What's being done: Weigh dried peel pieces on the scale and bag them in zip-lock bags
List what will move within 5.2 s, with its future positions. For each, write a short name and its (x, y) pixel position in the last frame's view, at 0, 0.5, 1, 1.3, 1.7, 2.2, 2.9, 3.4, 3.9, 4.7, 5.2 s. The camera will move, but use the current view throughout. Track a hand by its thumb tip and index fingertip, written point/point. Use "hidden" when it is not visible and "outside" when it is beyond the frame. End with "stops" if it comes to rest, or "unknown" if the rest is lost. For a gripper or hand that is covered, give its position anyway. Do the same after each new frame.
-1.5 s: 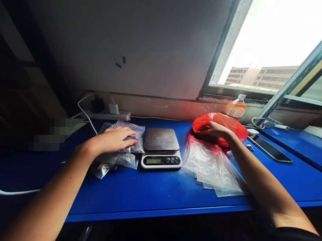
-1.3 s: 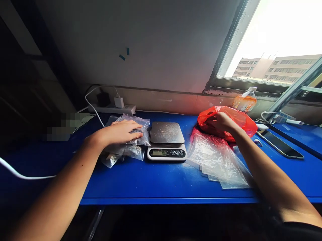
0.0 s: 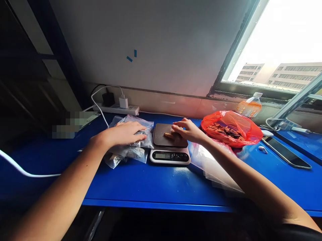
right hand: (173, 125)/(173, 129) (230, 120)/(228, 123) (185, 131)/(178, 127) (230, 126)/(224, 126) (225, 131)/(221, 130) (223, 121)/(222, 120) (231, 122)/(230, 121) unknown

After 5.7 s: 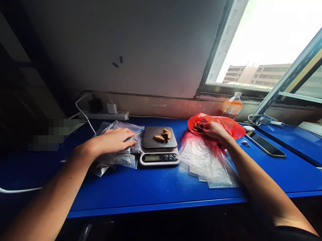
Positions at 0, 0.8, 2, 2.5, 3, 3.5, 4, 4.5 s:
dark curled dried peel piece: hidden hidden hidden hidden (211, 124) (197, 117) (167, 134) (167, 134)
right hand: (205, 130)/(206, 134) (210, 122)/(210, 115) (212, 124)/(210, 123) unknown

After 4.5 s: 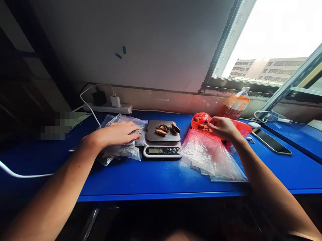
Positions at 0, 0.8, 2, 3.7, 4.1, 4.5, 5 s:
right hand: (207, 124)/(211, 129) (175, 130)/(173, 130) (172, 131)/(177, 132) (216, 125)/(214, 127) (213, 124)/(212, 126) (212, 124)/(211, 123) (210, 123)/(214, 122)

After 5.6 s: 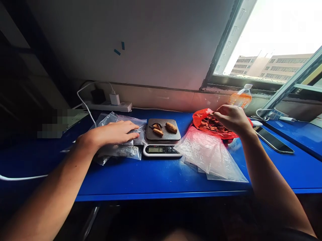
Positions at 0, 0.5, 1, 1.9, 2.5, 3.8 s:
small dark dried peel piece: (211, 115) (209, 121) (198, 122) (172, 134) (169, 132) (169, 132)
left hand: (139, 134)/(140, 129) (139, 134)/(140, 129) (139, 134)/(140, 129) (140, 134)/(141, 131) (141, 135)/(141, 132) (135, 135)/(136, 124)
right hand: (213, 114)/(215, 119) (212, 122)/(214, 123) (203, 123)/(201, 123) (175, 135)/(174, 137) (199, 122)/(200, 128) unknown

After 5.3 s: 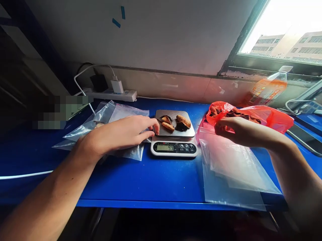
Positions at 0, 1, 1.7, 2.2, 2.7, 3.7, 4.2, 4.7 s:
bunch of dried peel pieces: (168, 125) (168, 125) (168, 125) (168, 125) (168, 123) (168, 119) (170, 118) (169, 103)
clear zip-lock bag: hidden (155, 193) (162, 202) (145, 189) hidden (122, 111) stops
left hand: (154, 132)/(157, 135) (187, 146)/(190, 144) (170, 153)/(174, 154) (158, 127)/(156, 126) (168, 139)/(166, 83) (154, 131)/(144, 86) (156, 133)/(148, 90) (157, 133)/(145, 86)

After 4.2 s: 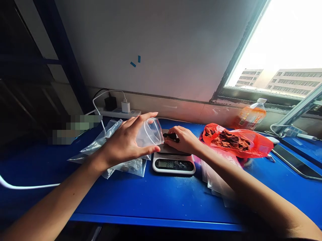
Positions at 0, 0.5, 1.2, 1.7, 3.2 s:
bunch of dried peel pieces: (171, 137) (172, 125) (152, 109) (137, 152) (175, 202)
clear zip-lock bag: (148, 136) (148, 136) (138, 137) (140, 138) (175, 181)
left hand: (161, 150)/(156, 115) (162, 149)/(154, 112) (160, 133)/(147, 108) (157, 132)/(144, 108) (165, 142)/(161, 147)
right hand: (165, 140)/(168, 136) (168, 123)/(171, 127) (134, 105)/(147, 117) (148, 89)/(147, 106) (183, 142)/(182, 128)

